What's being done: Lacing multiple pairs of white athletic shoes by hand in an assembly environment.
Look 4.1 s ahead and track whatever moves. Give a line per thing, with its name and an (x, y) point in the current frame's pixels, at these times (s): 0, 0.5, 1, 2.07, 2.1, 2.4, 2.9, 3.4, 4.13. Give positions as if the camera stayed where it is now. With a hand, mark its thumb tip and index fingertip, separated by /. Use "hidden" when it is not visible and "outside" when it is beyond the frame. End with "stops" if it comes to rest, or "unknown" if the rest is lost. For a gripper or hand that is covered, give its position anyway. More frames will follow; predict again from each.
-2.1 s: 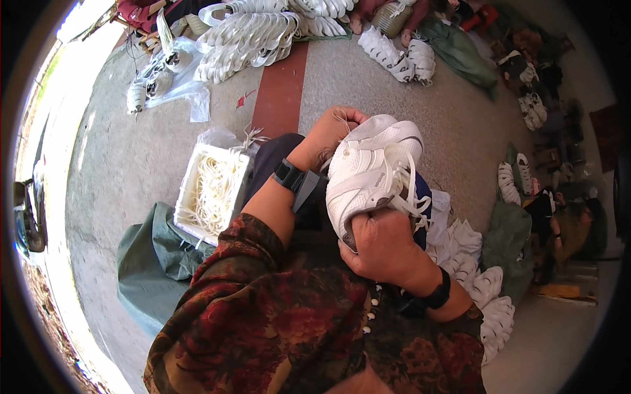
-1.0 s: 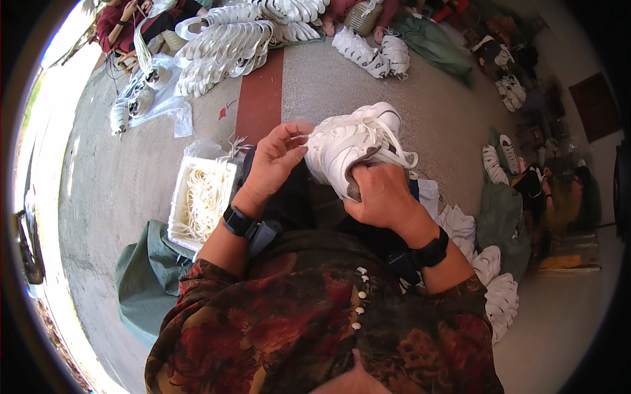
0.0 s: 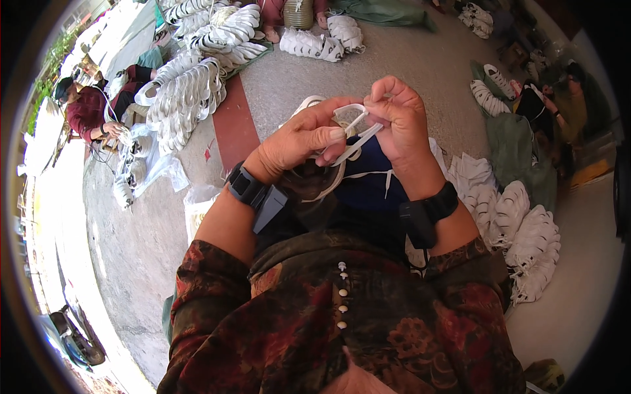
stack of white shoe uppers: (311, 158) (311, 158) (311, 158) (320, 154) (322, 154) (326, 146) (324, 149) (324, 148) (327, 144)
white shoelace: (355, 138) (355, 125) (325, 129) (378, 166) (382, 160) stops
left hand: (344, 127)/(364, 108) (358, 155)/(372, 148) (330, 109)/(350, 88) (352, 143)/(346, 152) (351, 143)/(344, 151) (355, 131)/(344, 141) stops
right hand: (368, 106)/(376, 96) (353, 106)/(348, 96) (356, 183)/(351, 172) (432, 241)/(435, 246) (422, 258)/(426, 263) (409, 289)/(410, 288) (406, 286)/(406, 288) (397, 281)/(400, 277) (388, 279)/(392, 281)

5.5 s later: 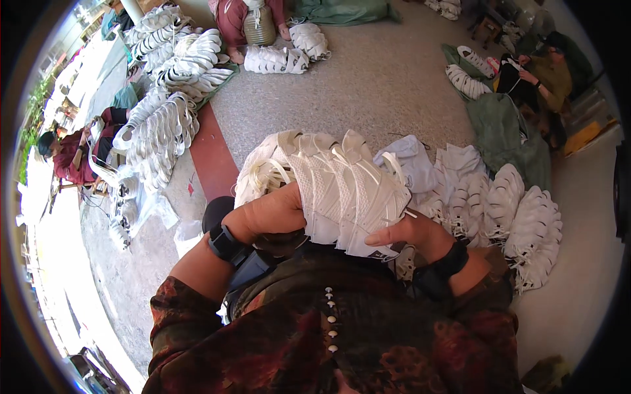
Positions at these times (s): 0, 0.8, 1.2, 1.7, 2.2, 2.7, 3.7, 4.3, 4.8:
stack of white shoe uppers: (264, 172) (268, 165) (264, 165) (258, 160) (247, 154) (233, 149) (261, 161) (265, 165) (265, 165)
stack of white shoe uppers: (350, 197) (350, 188) (337, 210) (356, 201) (338, 198) (313, 198) (356, 192) (309, 249) (297, 257)
stack of white shoe uppers: hidden hidden (404, 254) (404, 254) (404, 254) (402, 239) (454, 174) (351, 194) (348, 194)
white shoelace: hidden hidden (342, 199) (335, 169) (337, 161) (322, 162) (317, 167) hidden hidden
left hand: (326, 216)/(347, 195) (324, 197)/(332, 193) (320, 212)/(337, 195) (300, 197)/(294, 206) (294, 182)/(275, 198) (274, 174)/(256, 194) (313, 177)/(315, 184) (327, 202)/(357, 184) (335, 234)/(357, 215)
right hand: (372, 241)/(348, 192) (323, 239)/(330, 215) (347, 172)/(363, 204) (438, 180)/(436, 183) (387, 299)/(388, 295) (381, 273)/(383, 262) (476, 194)/(470, 175) (397, 263)/(375, 196) (400, 278)/(371, 237)

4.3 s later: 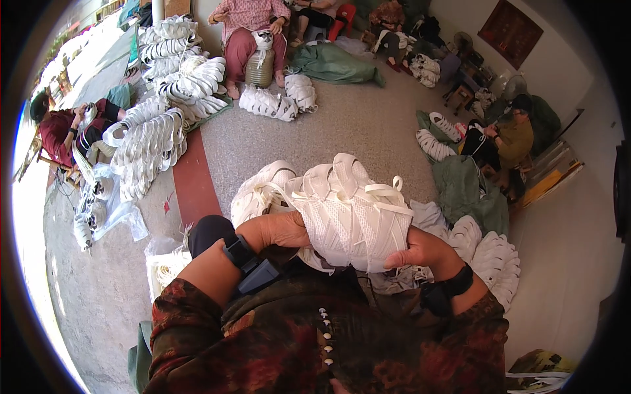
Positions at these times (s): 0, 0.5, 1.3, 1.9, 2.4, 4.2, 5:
stack of white shoe uppers: (261, 194) (261, 194) (261, 194) (261, 194) (261, 194) (253, 170) (230, 167)
stack of white shoe uppers: (317, 256) (310, 259) (298, 265) (298, 265) (298, 265) hidden hidden
stack of white shoe uppers: (353, 215) (346, 218) (369, 214) (345, 225) (342, 217) (340, 227) (309, 227)
stack of white shoe uppers: hidden hidden hidden hidden hidden (402, 261) (381, 263)
white shoelace: hidden hidden hidden hidden (320, 180) (322, 202) (299, 191)
left hand: (323, 227)/(345, 217) (328, 254)/(347, 239) (320, 187)/(322, 188) (320, 190)/(327, 189) (346, 235)/(362, 215) (331, 205)/(297, 227) (311, 186)/(296, 212)
right hand: (387, 266)/(365, 223) (384, 287)/(356, 259) (394, 278)/(382, 217) (356, 263)/(342, 225) (337, 262)/(325, 228) (393, 258)/(392, 261) (371, 270)/(374, 267)

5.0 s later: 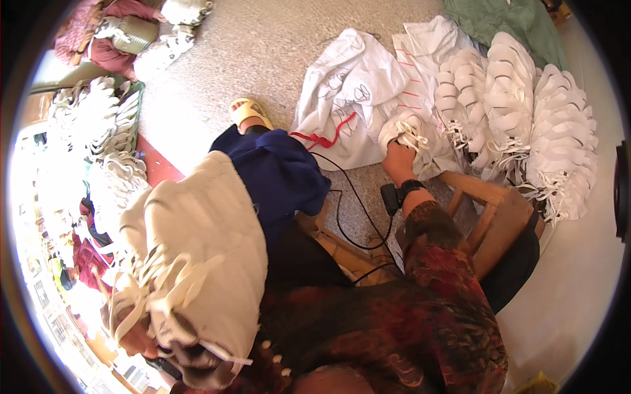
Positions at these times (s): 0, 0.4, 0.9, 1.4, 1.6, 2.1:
stack of white shoe uppers: (133, 227) (144, 223) (165, 248) stops
stack of white shoe uppers: (202, 266) (205, 302) (217, 339) (214, 328) (221, 330) (216, 328)
stack of white shoe uppers: (404, 136) (402, 111) (181, 373) (185, 359) (185, 350) (186, 373)
left hand: (143, 271)/(166, 288) (152, 323)/(164, 318) (191, 314)/(189, 315) (212, 314)/(217, 320) (215, 315)/(219, 319) (193, 323)/(193, 320)
right hand: (391, 157)/(394, 151) (418, 128)/(414, 106) outside/(233, 391) outside/(220, 350) outside/(217, 336) outside/(227, 376)

